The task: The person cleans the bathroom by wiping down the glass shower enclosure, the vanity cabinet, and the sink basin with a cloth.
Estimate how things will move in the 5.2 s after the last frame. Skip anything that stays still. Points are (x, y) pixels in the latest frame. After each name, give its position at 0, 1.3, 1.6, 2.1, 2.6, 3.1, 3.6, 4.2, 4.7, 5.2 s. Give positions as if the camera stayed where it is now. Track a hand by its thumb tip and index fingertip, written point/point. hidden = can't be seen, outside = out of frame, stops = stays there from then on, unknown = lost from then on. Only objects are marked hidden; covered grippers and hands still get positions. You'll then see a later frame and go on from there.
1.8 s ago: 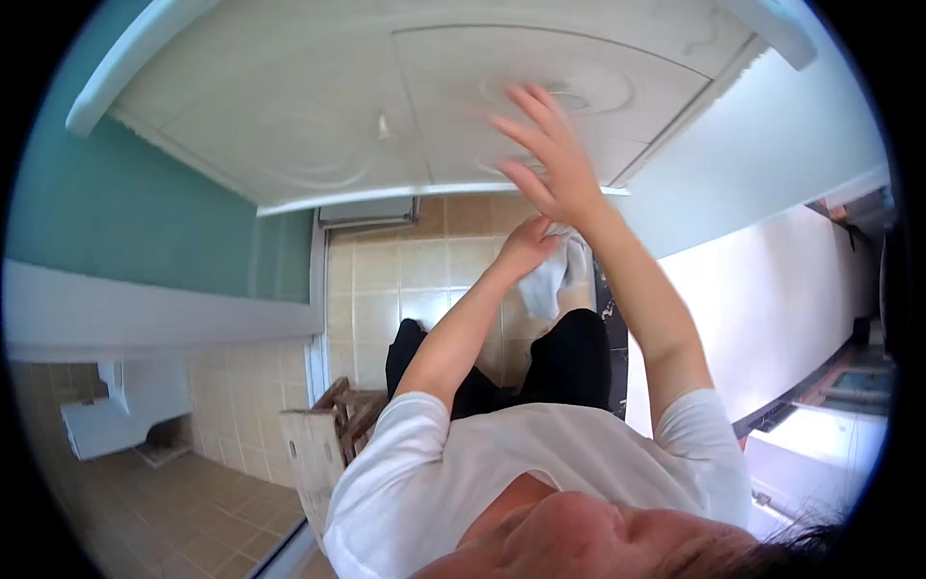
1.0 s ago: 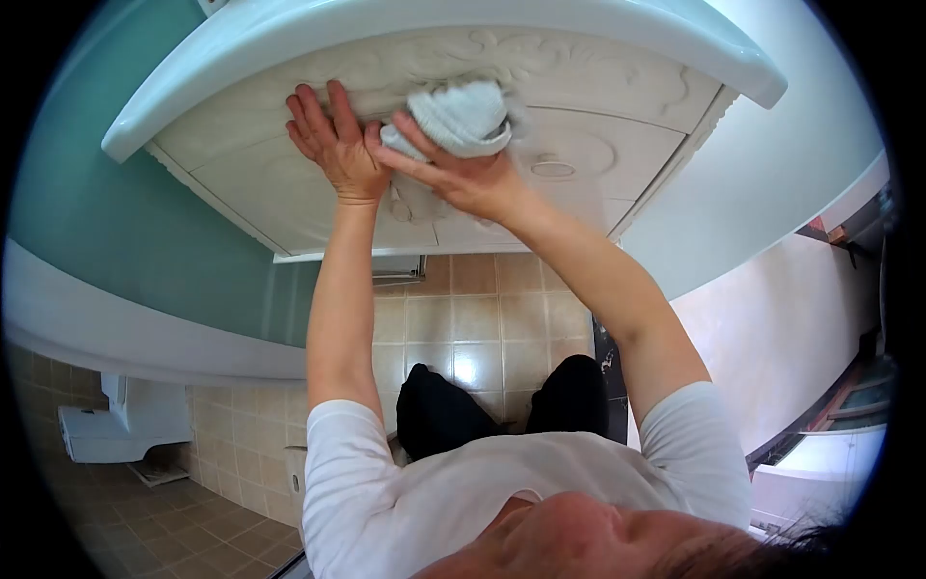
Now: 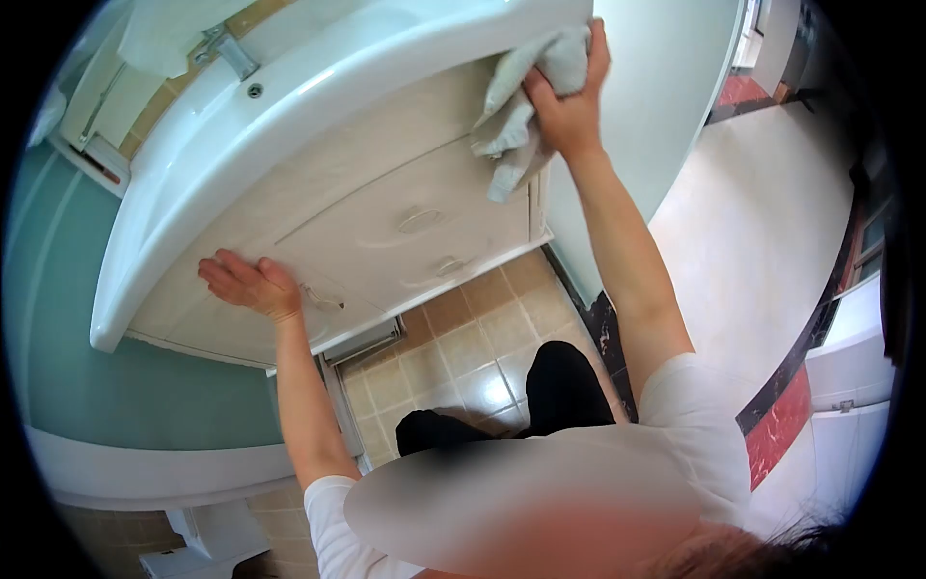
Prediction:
light grey cleaning cloth: (524, 98) (492, 160) (516, 172) (275, 303) (384, 272) (488, 144) (304, 223) (586, 109) (595, 156) (526, 79)
large white vanity drawer: (418, 219) (418, 219) (423, 214) (474, 232) (442, 262) (435, 262) (437, 272) (441, 262) (416, 220) (416, 220)
left hand: (263, 256)/(218, 246) (403, 240)/(401, 222) (405, 222)/(414, 213) (437, 286)/(434, 279) (434, 282)/(430, 273) (432, 283)/(434, 275) (435, 292)/(437, 287) (428, 284)/(430, 276) (393, 222)/(388, 214) (374, 49)/(355, 51)
right hand: (522, 78)/(595, 31) (502, 174)/(486, 127) (538, 178)/(508, 134) (331, 299)/(252, 284) (415, 256)/(355, 230) (533, 175)/(495, 139) (379, 219)/(373, 219) (614, 141)/(586, 122) (610, 169)/(622, 125) (529, 39)/(537, 17)

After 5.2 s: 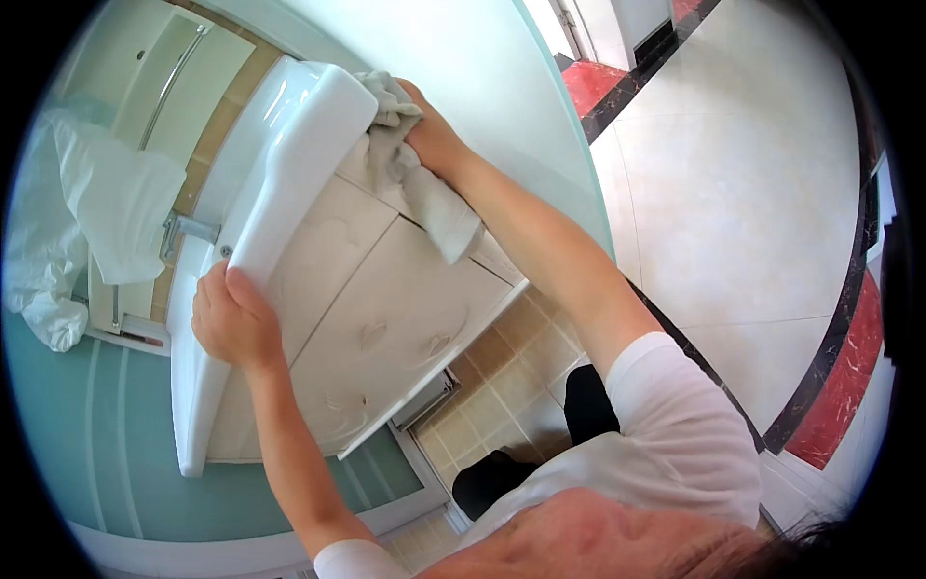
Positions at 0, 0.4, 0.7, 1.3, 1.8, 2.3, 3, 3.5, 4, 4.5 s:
light grey cleaning cloth: (401, 159) (427, 159) (438, 185) (419, 178) (486, 201) (514, 254) (424, 376) (554, 289) (584, 325) (364, 412)
white vanity drawer with oval handle: (437, 345) (437, 345) (437, 345) (437, 345) (437, 345) (437, 345) (437, 345) (437, 345) (444, 329) (464, 339)
left hand: (231, 266)/(229, 263) (231, 271)/(229, 266) (225, 277)/(220, 270) (222, 276)/(218, 273) (225, 273)/(220, 268) (223, 264)/(222, 260) (229, 266)/(228, 272) (260, 300)/(237, 298) (433, 330)/(450, 325) (452, 360)/(456, 345)
right hand: (375, 122)/(379, 85) (351, 114)/(350, 90) (423, 174)/(422, 152) (429, 192)/(431, 148) (497, 212)/(500, 182) (523, 276)/(523, 239) (436, 389)/(429, 390) (567, 285)/(547, 267) (595, 329)/(590, 290) (383, 406)/(356, 411)

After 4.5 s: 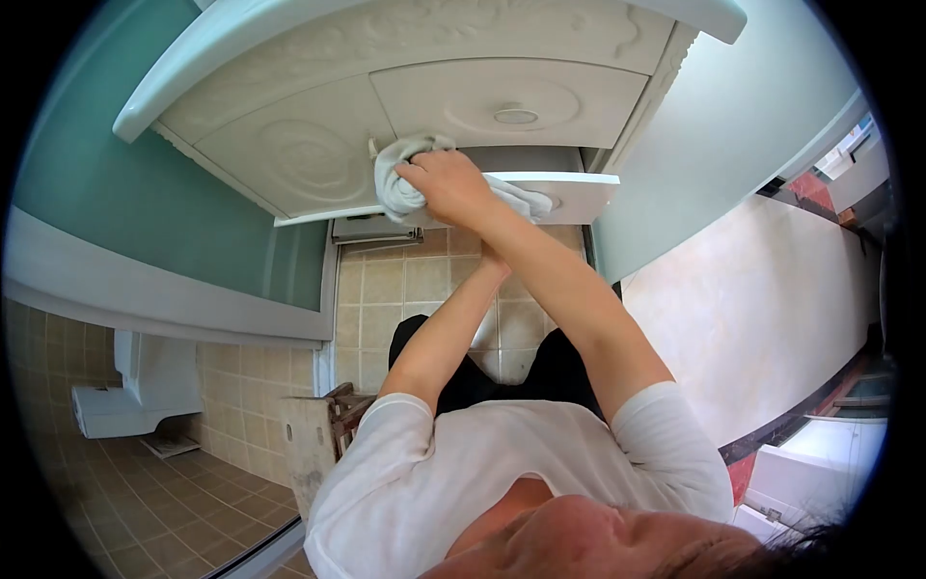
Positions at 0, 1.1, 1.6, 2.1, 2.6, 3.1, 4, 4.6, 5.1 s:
light grey cleaning cloth: (409, 177) (589, 184) (603, 207) (600, 227) (673, 102) (634, 227) hidden hidden hidden
white vanity drawer with oval handle: (535, 195) (512, 204) (512, 204) (520, 203) (512, 178) (531, 175) hidden hidden hidden
left hand: (508, 203)/(511, 196) (359, 390)/(565, 528) (515, 210)/(514, 166) (508, 206)/(510, 165) (492, 171)/(504, 142) (530, 208)/(527, 164) unknown
right hand: (433, 186)/(403, 169) (624, 204)/(610, 170) (607, 224)/(622, 191) (605, 239)/(615, 213) (668, 132)/(692, 115) (635, 232)/(646, 215) unknown

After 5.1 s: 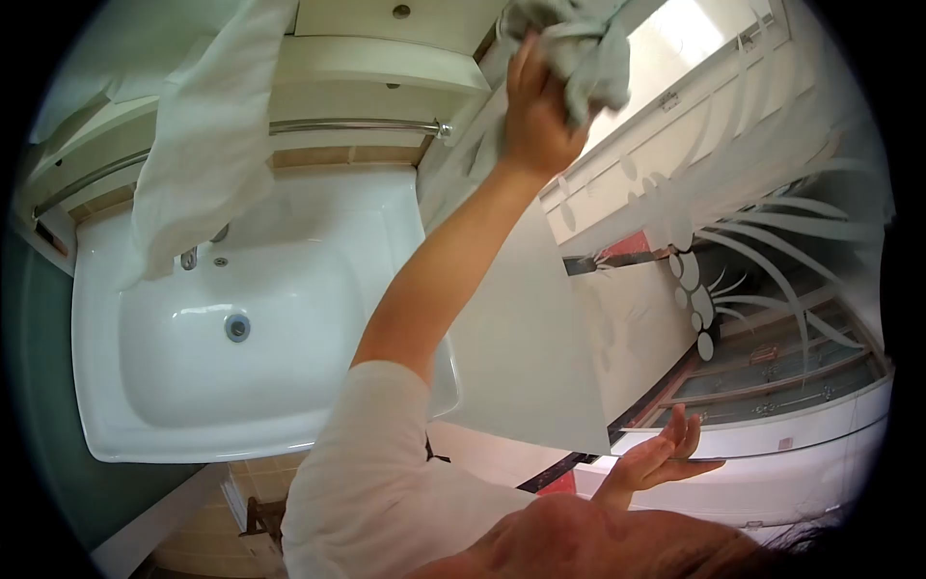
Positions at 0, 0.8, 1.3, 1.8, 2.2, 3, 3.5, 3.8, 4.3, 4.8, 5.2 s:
light grey cleaning cloth: (576, 55) (520, 174) (355, 18) (514, 128) (409, 111) (454, 209) (416, 190) (370, 186) (356, 188) (305, 170) (437, 223)
left hand: (587, 112)/(569, 66) (521, 187)/(514, 159) (391, 58)/(345, 32) (485, 181)/(507, 140) (385, 120)/(379, 95) (499, 204)/(484, 191) (460, 176)/(450, 159) (340, 179)/(316, 165) (379, 151)/(340, 144) (318, 147)/(294, 140) (438, 243)/(434, 203)

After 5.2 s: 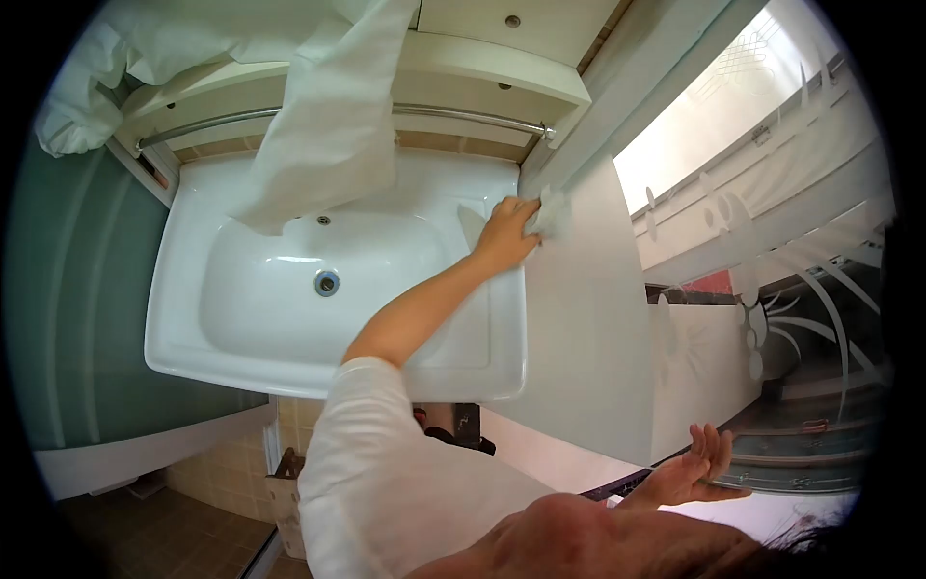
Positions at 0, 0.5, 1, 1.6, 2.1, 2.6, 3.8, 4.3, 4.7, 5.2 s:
light grey cleaning cloth: (532, 217) (293, 291) (287, 190) (297, 39) (253, 155) (312, 211) (254, 117) (143, 95) (209, 157) (247, 124)
white fabric sheet: (318, 87) (318, 87) (279, 9) outside outside (293, 27) (272, 3) (263, 15) (276, 16) (291, 11)
left hand: (531, 235)/(532, 199) (290, 277)/(225, 237) (286, 179)/(268, 117) (288, 12)/outside (250, 126)/(257, 64) (297, 205)/(312, 164) (243, 60)/(260, 42) (127, 111)/(129, 101) (210, 153)/(209, 128) (232, 122)/(237, 101)
right hand: (712, 468)/(749, 488) (705, 469)/(746, 490) (565, 509)/(615, 507) (346, 53)/(355, 15) (350, 51)/(358, 28) (357, 79)/(359, 56) outside outside outside (363, 25)/outside

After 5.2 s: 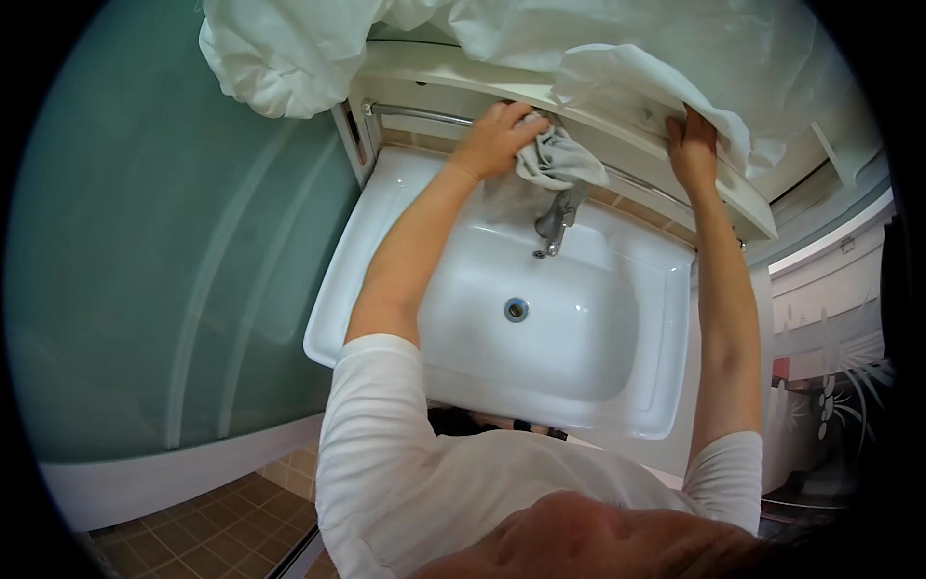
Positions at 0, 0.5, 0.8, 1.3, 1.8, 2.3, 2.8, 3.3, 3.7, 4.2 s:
light grey cleaning cloth: (550, 159) (360, 170) (374, 144) (539, 188) (419, 162) (442, 187) (507, 216) (406, 201) (389, 275) (422, 323)
white fabric sheet: (579, 51) (593, 60) (607, 72) (620, 84) (635, 92) (633, 82) (653, 99) (642, 92) (671, 96) (723, 162)
left hand: (528, 146)/(546, 130) (370, 168)/(353, 159) (396, 132)/(383, 134) (517, 181)/(519, 163) (431, 159)/(403, 155) (438, 180)/(438, 166) (519, 221)/(519, 212) (396, 205)/(396, 199) (379, 288)/(385, 272) (405, 333)/(410, 319)
right hand: (670, 121)/(681, 100) (669, 121)/(682, 102) (670, 122)/(682, 100) (670, 121)/(681, 99) (670, 121)/(678, 99) (669, 121)/(675, 98) (669, 119)/(677, 99) (670, 117)/(681, 99) (666, 120)/(677, 99) (677, 240)/(703, 207)

